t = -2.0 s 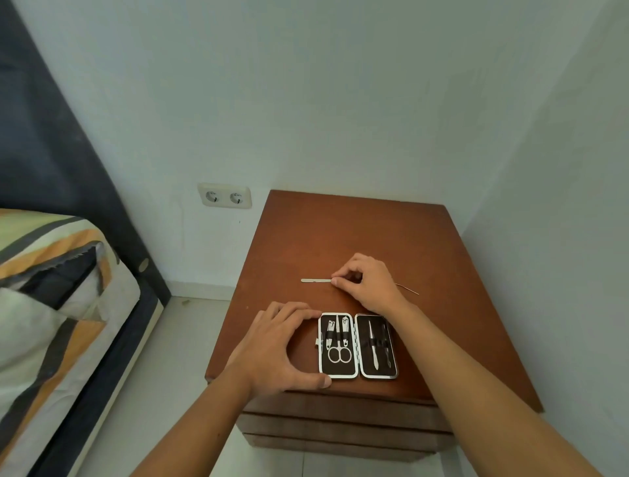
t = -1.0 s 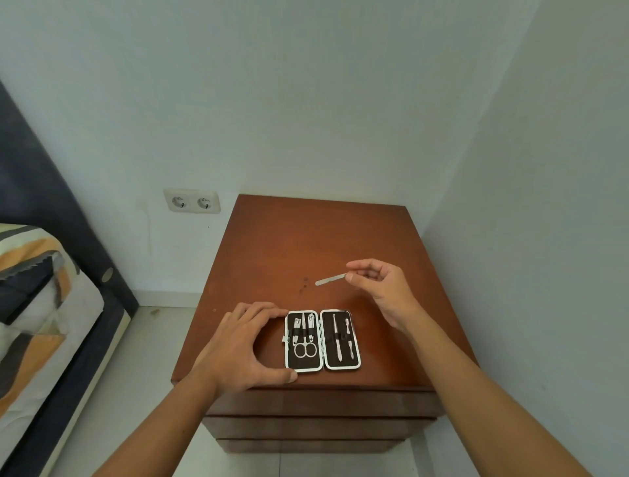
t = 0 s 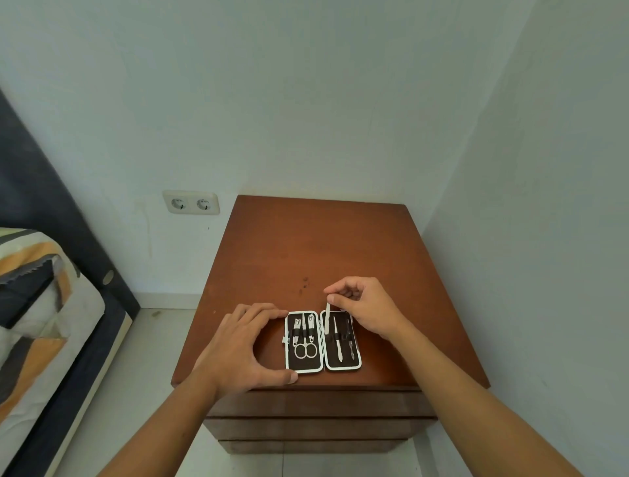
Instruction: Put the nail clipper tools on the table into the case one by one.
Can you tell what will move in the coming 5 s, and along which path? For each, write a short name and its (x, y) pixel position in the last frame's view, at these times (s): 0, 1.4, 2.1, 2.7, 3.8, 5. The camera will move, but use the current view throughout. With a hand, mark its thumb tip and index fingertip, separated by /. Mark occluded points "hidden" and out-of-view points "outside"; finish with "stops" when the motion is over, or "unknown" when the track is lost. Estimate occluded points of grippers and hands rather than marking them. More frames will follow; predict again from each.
flat silver tweezers: (327, 318) (329, 335) (328, 340) stops
thin metal ear pick: (366, 283) (366, 283) (366, 283) (361, 284) (354, 347) (344, 350)
right hand: (329, 299)/(326, 294) (328, 347)/(326, 316) (346, 319)/(345, 306) (365, 284)/(364, 285) (358, 352)/(359, 354) (345, 350)/(346, 345)

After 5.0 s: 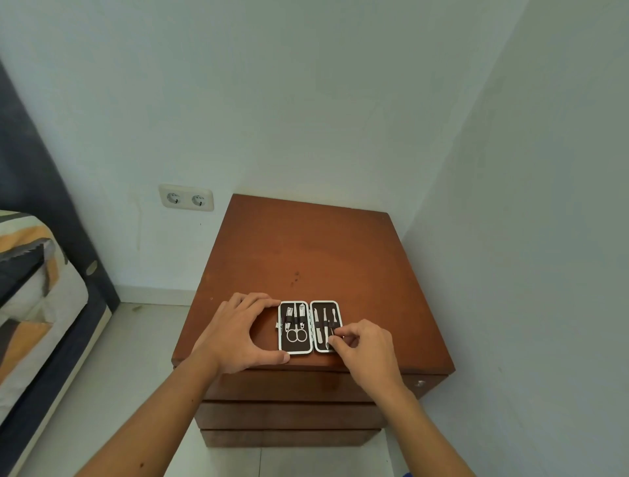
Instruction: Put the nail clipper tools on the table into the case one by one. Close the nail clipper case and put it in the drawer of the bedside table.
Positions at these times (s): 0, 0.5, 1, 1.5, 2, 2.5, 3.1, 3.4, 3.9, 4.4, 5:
thin metal ear pick: (332, 333) (334, 332) (331, 330) (331, 328) (330, 327) (331, 322) (330, 320) (332, 317) (332, 317) (332, 317) hidden
checkered manicure case: (312, 328) (311, 327) (311, 327) (311, 327) (311, 327) (312, 327) (312, 327) (312, 327) (313, 321) (313, 315) (307, 317)
left hand: (291, 354)/(280, 297) (291, 354)/(281, 297) (290, 354)/(281, 297) (292, 354)/(281, 298) (291, 354)/(281, 298) (291, 355)/(281, 298) (291, 355)/(281, 298) (291, 355)/(281, 297) (292, 358)/(282, 297) (287, 344)/(278, 321) (287, 345)/(282, 287)
right hand: (332, 336)/(333, 332) (337, 342)/(330, 330) (333, 340)/(330, 329) (329, 342)/(333, 332) (326, 345)/(334, 333) (328, 336)/(333, 331) (331, 333)/(332, 326) (328, 360)/(333, 292) (335, 350)/(331, 292) (344, 317)/(334, 286) (330, 302)/(320, 286)

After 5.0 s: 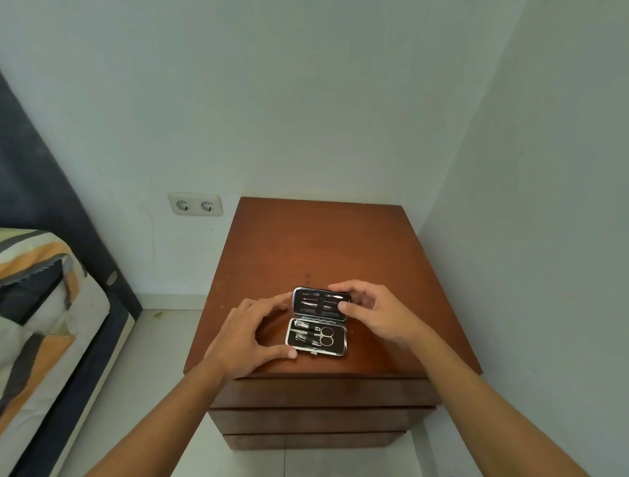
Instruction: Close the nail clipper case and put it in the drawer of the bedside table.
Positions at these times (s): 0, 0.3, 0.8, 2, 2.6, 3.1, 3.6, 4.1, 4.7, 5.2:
checkered manicure case: (319, 323) (318, 331) (318, 335) (320, 339) (320, 339) (320, 339) (320, 339) (320, 339) (318, 336) (330, 401)
wooden top drawer: (324, 392) (324, 392) (324, 392) (324, 392) (333, 399) (341, 448) outside outside stops
left hand: (299, 352)/(291, 292) (293, 354)/(290, 314) (293, 348)/(290, 321) (265, 362)/(203, 331) (244, 377)/(205, 356) (231, 449)/(179, 413) outside/(162, 445) (250, 375)/(213, 328) (276, 328)/(258, 295) (276, 329)/(257, 296)
right hand: (342, 305)/(331, 289) (336, 329)/(329, 322) (335, 349)/(328, 334) (416, 368)/(452, 337) (440, 395)/(463, 367) (470, 453)/(490, 418) outside/(512, 448) (384, 369)/(407, 322) (319, 356)/(329, 316) (338, 431)/(341, 375)

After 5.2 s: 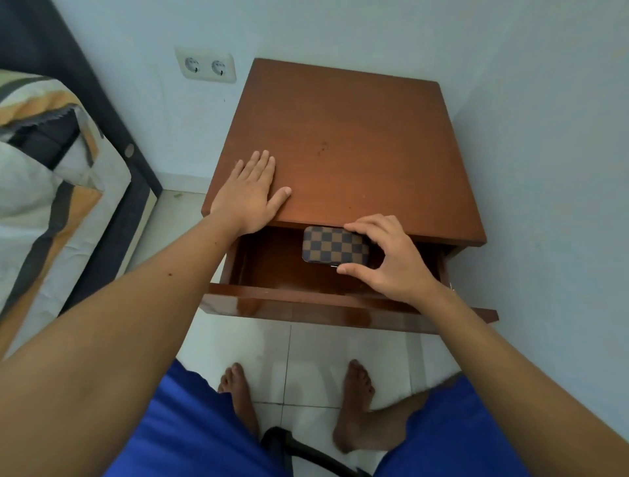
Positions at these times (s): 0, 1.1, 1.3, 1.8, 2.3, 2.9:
checkered manicure case: (335, 246) (323, 271) (324, 271) (328, 273) (328, 273) hidden
wooden top drawer: (339, 310) (339, 310) (339, 310) (339, 310) (332, 308) (335, 252)
left hand: (288, 184)/(271, 155) (289, 183)/(272, 154) (289, 183)/(272, 154) (300, 206)/(282, 166) (311, 301)/(296, 206) (295, 236)/(293, 207)
right hand: (340, 268)/(348, 227) (327, 291)/(327, 257) (324, 276)/(326, 247) (356, 291)/(366, 208) (353, 307)/(373, 216) (362, 245)/(372, 216)

